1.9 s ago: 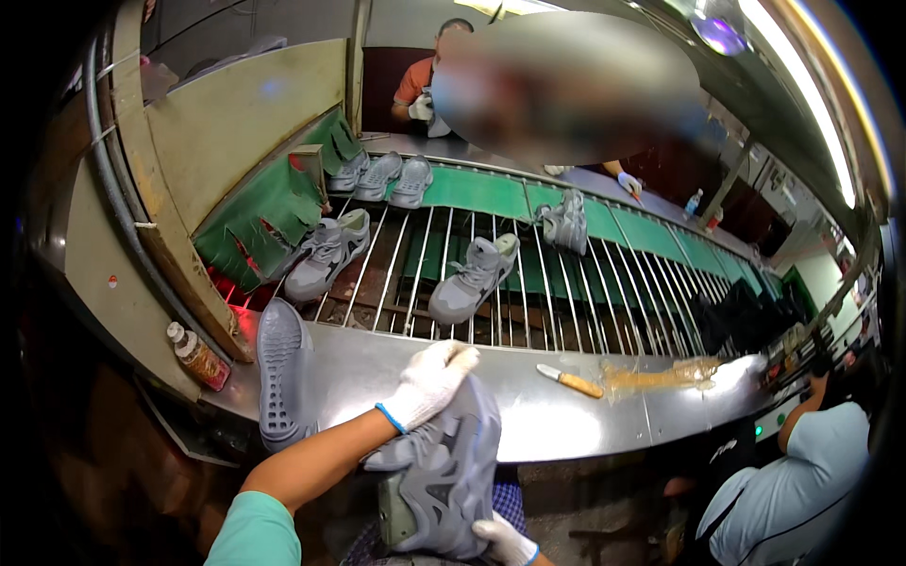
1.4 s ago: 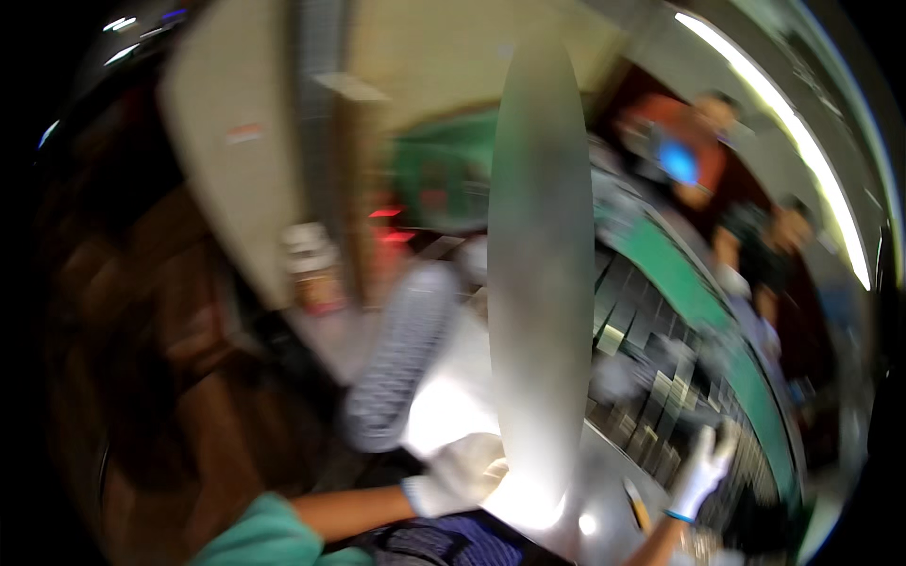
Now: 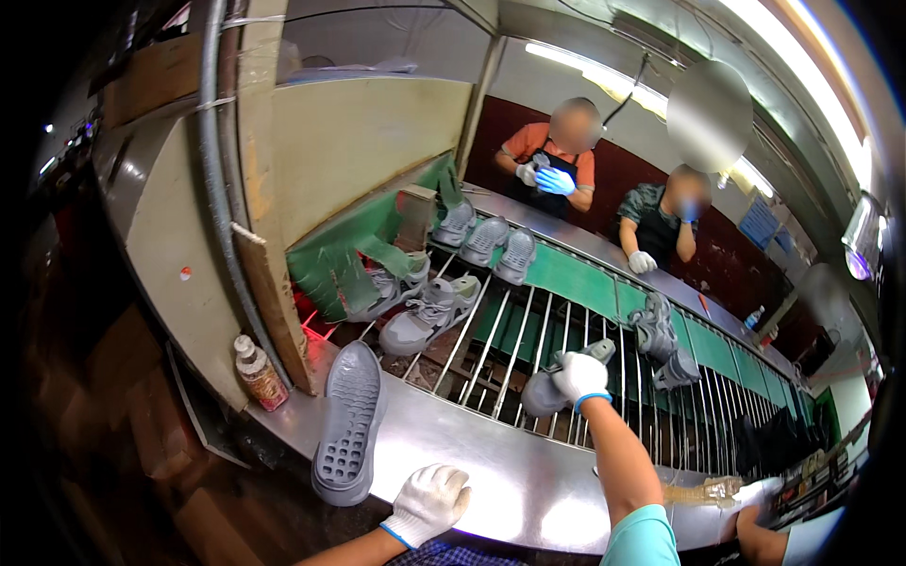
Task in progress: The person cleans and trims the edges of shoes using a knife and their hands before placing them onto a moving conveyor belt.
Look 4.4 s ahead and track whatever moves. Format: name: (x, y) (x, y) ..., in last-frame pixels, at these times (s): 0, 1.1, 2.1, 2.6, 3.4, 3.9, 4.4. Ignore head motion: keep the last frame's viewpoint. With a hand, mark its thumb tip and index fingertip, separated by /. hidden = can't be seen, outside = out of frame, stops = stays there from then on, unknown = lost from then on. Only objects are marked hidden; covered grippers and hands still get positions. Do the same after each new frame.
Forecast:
gray laced sneaker upper: (563, 382) (477, 560) outside outside outside outside outside
gray rubber sole: (348, 422) (348, 422) (432, 469) outside (534, 565) (532, 564) outside
left hand: (467, 489)/(463, 479) (499, 539)/(496, 495) (457, 384)/(460, 382) (542, 549)/(567, 534) outside/(577, 553) outside/(568, 558) outside/(606, 560)
right hand: (553, 365)/(562, 367) outside/(482, 556) (530, 565)/(516, 556) (559, 537)/(548, 529) outside outside (546, 564)/(542, 561)

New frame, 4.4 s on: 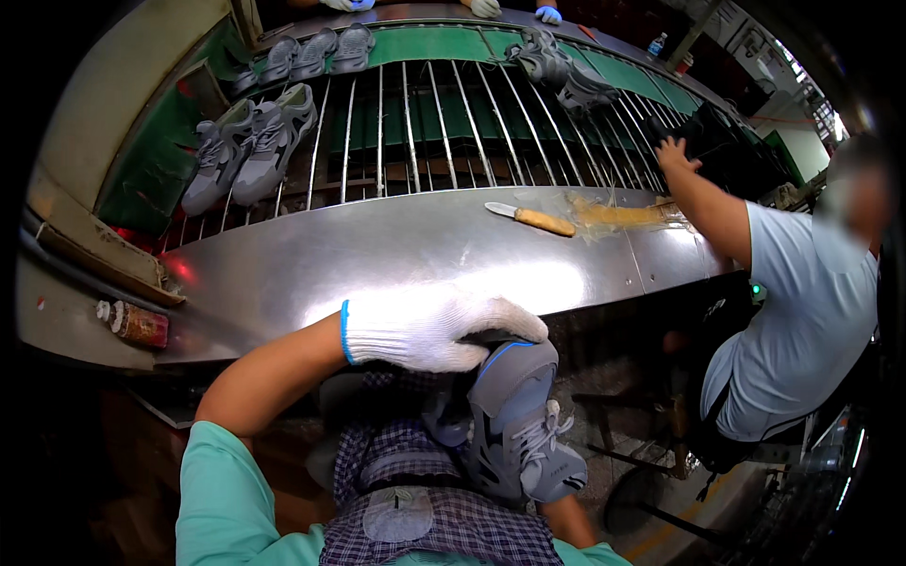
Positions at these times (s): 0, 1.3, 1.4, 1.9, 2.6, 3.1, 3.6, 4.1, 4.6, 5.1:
gray laced sneaker upper: (520, 422) (524, 426) (523, 421) (362, 399) (355, 409) (353, 411) (363, 427) (360, 426) (353, 410) (332, 432)
gray rubber sole: (453, 410) (473, 403) (476, 389) (409, 373) (412, 421) (410, 425) (422, 416) (420, 445) (415, 435) (388, 461)
left hand: (485, 360)/(540, 331) (477, 412)/(506, 343) (479, 419)/(486, 336) (306, 274)/(340, 255) (321, 308)/(346, 301) (322, 300)/(345, 302) (363, 306)/(364, 310) (363, 300)/(354, 310) (286, 280)/(321, 283) (240, 305)/(279, 292)
right hand: (499, 353)/(496, 350) (500, 366)/(511, 358) (497, 365)/(510, 354) (411, 431)/(433, 376) (377, 334)/(365, 301) (388, 374)/(392, 307) (393, 336)/(393, 277) (401, 403)/(384, 347) (384, 379)/(373, 321) (360, 390)/(365, 332)

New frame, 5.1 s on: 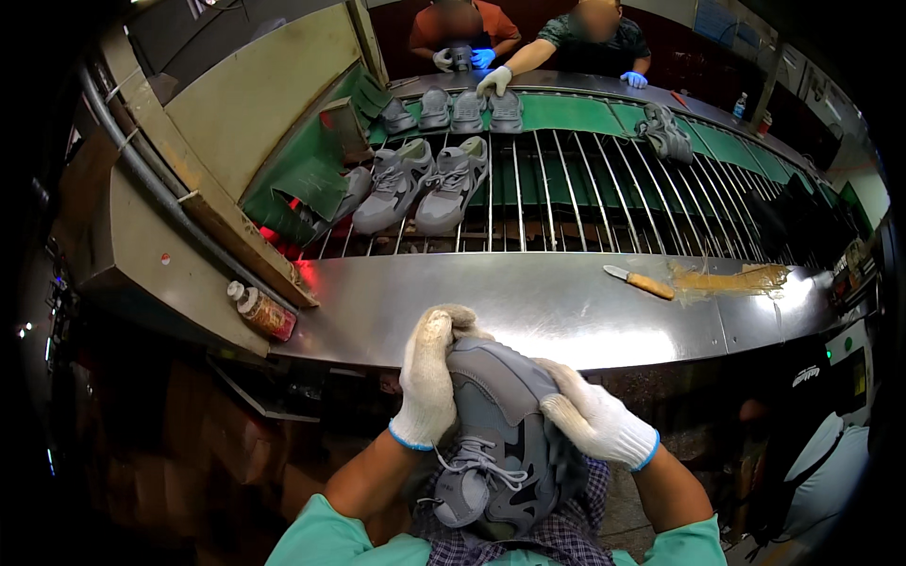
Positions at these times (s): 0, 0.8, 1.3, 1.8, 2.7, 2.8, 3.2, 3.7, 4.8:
gray laced sneaker upper: (495, 439) (528, 425) (510, 432) (538, 434) (552, 399) (551, 396) (551, 400) (558, 419) (508, 331)
gray rubber sole: (566, 453) (573, 419) (584, 441) (563, 486) (561, 450) (562, 445) (559, 441) (573, 459) (497, 294)
wooden-handled knife: (640, 282) (640, 282) (640, 282) (640, 282) (640, 282) (640, 282) (640, 282) (640, 282) (642, 254)
left hand: (434, 317)/(468, 314) (518, 453)/(523, 372) (500, 459)/(503, 384) (551, 357)/(557, 366) (560, 483)/(545, 425) (562, 477)/(542, 422) (558, 465)/(539, 416) (532, 461)/(517, 382) (492, 388)/(434, 344)
right hand: (536, 402)/(533, 360) (600, 401)/(554, 400) (603, 408)/(598, 384) (577, 503)/(567, 455) (562, 488)/(580, 415) (564, 482)/(579, 411) (566, 478)/(578, 412) (565, 484)/(586, 404) (647, 271)/(650, 258)

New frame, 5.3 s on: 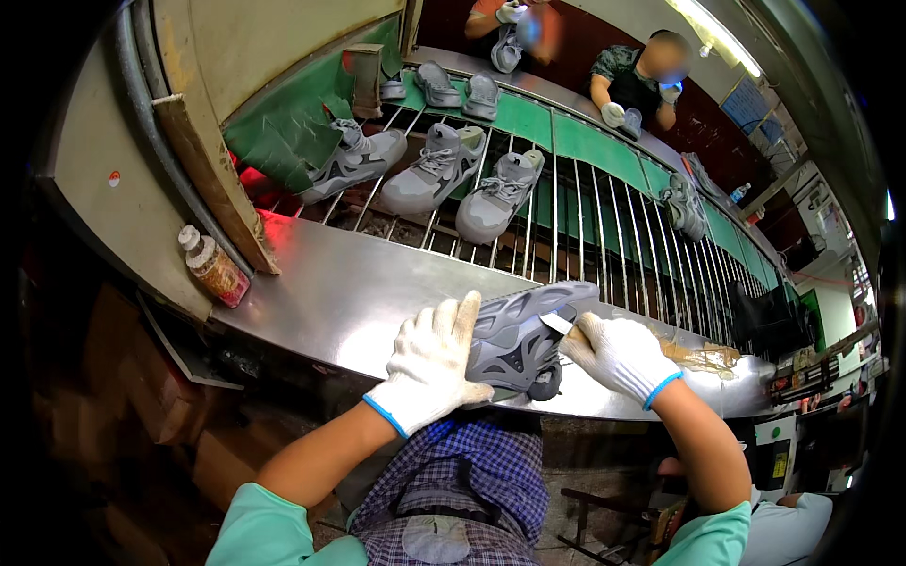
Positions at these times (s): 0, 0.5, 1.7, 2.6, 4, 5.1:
gray laced sneaker upper: (512, 354) (496, 354) (504, 337) (493, 329) (487, 342) (476, 351)
gray rubber sole: (524, 306) (511, 306) (510, 299) (512, 289) (478, 319) (494, 309)
wooden-handled knife: (569, 331) (518, 335) (462, 384) (493, 351) (586, 349) (546, 348)
left hand: (484, 394)/(471, 295) (470, 383)/(461, 293) (460, 367)/(435, 299) (435, 289)/(428, 278) (553, 323)/(557, 282) (464, 355)/(469, 293)
right hand: (568, 343)/(590, 338) (513, 347)/(539, 345) (459, 397)/(486, 389) (486, 370)/(508, 365) (568, 354)/(594, 343) (542, 364)/(557, 344)

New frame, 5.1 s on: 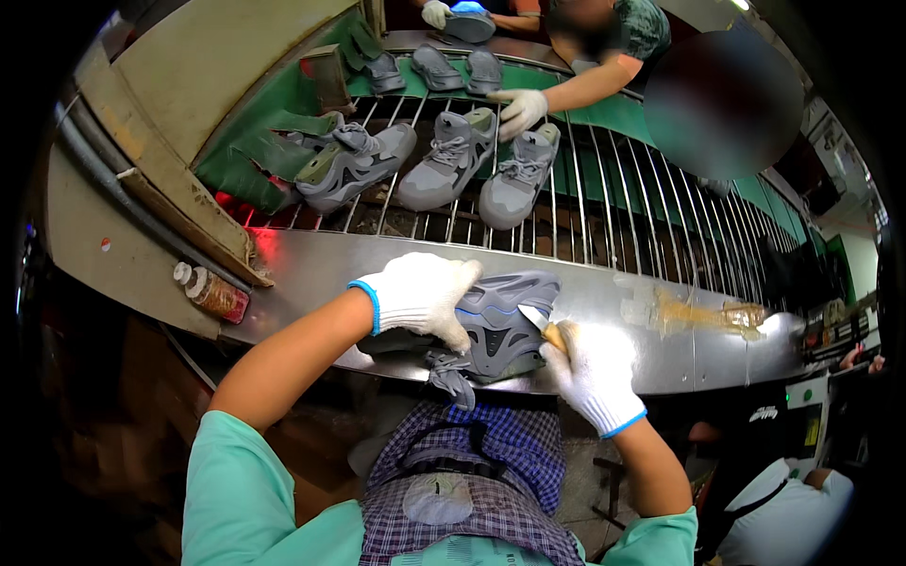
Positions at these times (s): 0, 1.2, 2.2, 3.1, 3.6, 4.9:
gray laced sneaker upper: (474, 340) (437, 331) (437, 337) (461, 337) (454, 346) (480, 333)
gray rubber sole: (488, 294) (464, 294) (487, 292) (495, 298) (461, 312) (507, 280)
wooden-handled knife: (546, 330) (496, 320) (511, 337) (511, 348) (528, 369) hidden
left hand: (460, 346)/(462, 280) (445, 282)/(453, 264) (490, 353)/(493, 259) (477, 356)/(490, 273) (467, 363)/(507, 301) (528, 394)/(547, 331)
right hand: (545, 346)/(561, 323) (497, 338)/(513, 320) (508, 342)/(492, 357) (506, 363)/(498, 380) (516, 380)/(533, 368) (576, 320)/(602, 279)

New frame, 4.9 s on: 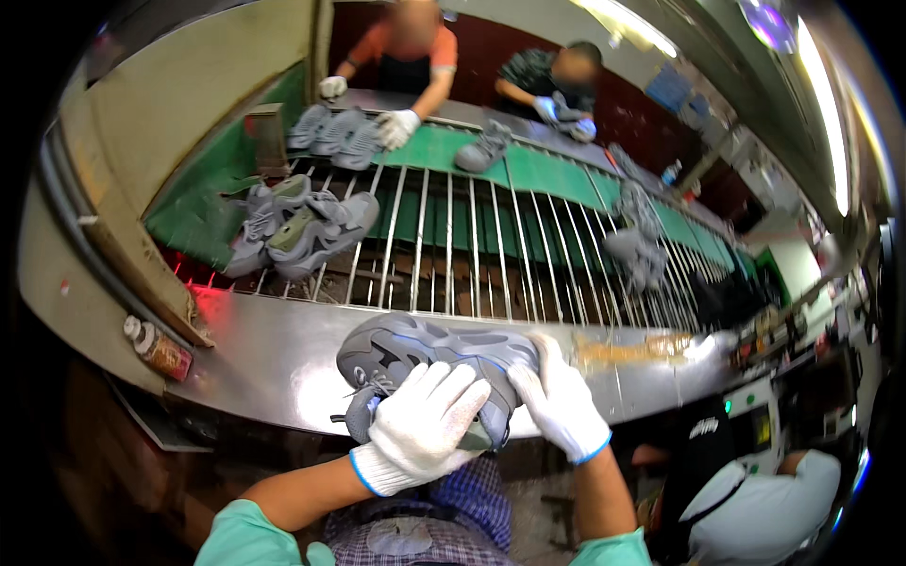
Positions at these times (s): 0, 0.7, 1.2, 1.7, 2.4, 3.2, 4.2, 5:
gray laced sneaker upper: (425, 389) (370, 303) (469, 330) (581, 279) stops
gray rubber sole: (446, 341) (428, 263) (465, 288) (576, 261) stops
gray rubber sole: (360, 144) (360, 144) (360, 144) (360, 144) (360, 144) (371, 124) (387, 120) (330, 343)
gray rubber sole: (334, 133) (334, 133) (334, 133) (334, 133) (334, 133) (334, 133) (346, 118) (239, 339)
left hand: (474, 439)/(485, 385) (375, 291)/(356, 242) (472, 439)/(485, 396) (315, 338)/(310, 332) (335, 334)/(329, 322) (325, 166)/(325, 152) (371, 103)/(344, 97) (287, 424)/(251, 382)
right hand: (510, 372)/(532, 334) (417, 294)/(468, 226) (429, 330)/(435, 320) (483, 329)/(483, 324) (753, 372)/(754, 316) (384, 206)/(398, 166) (416, 192)/(430, 170) (330, 431)/(330, 397)

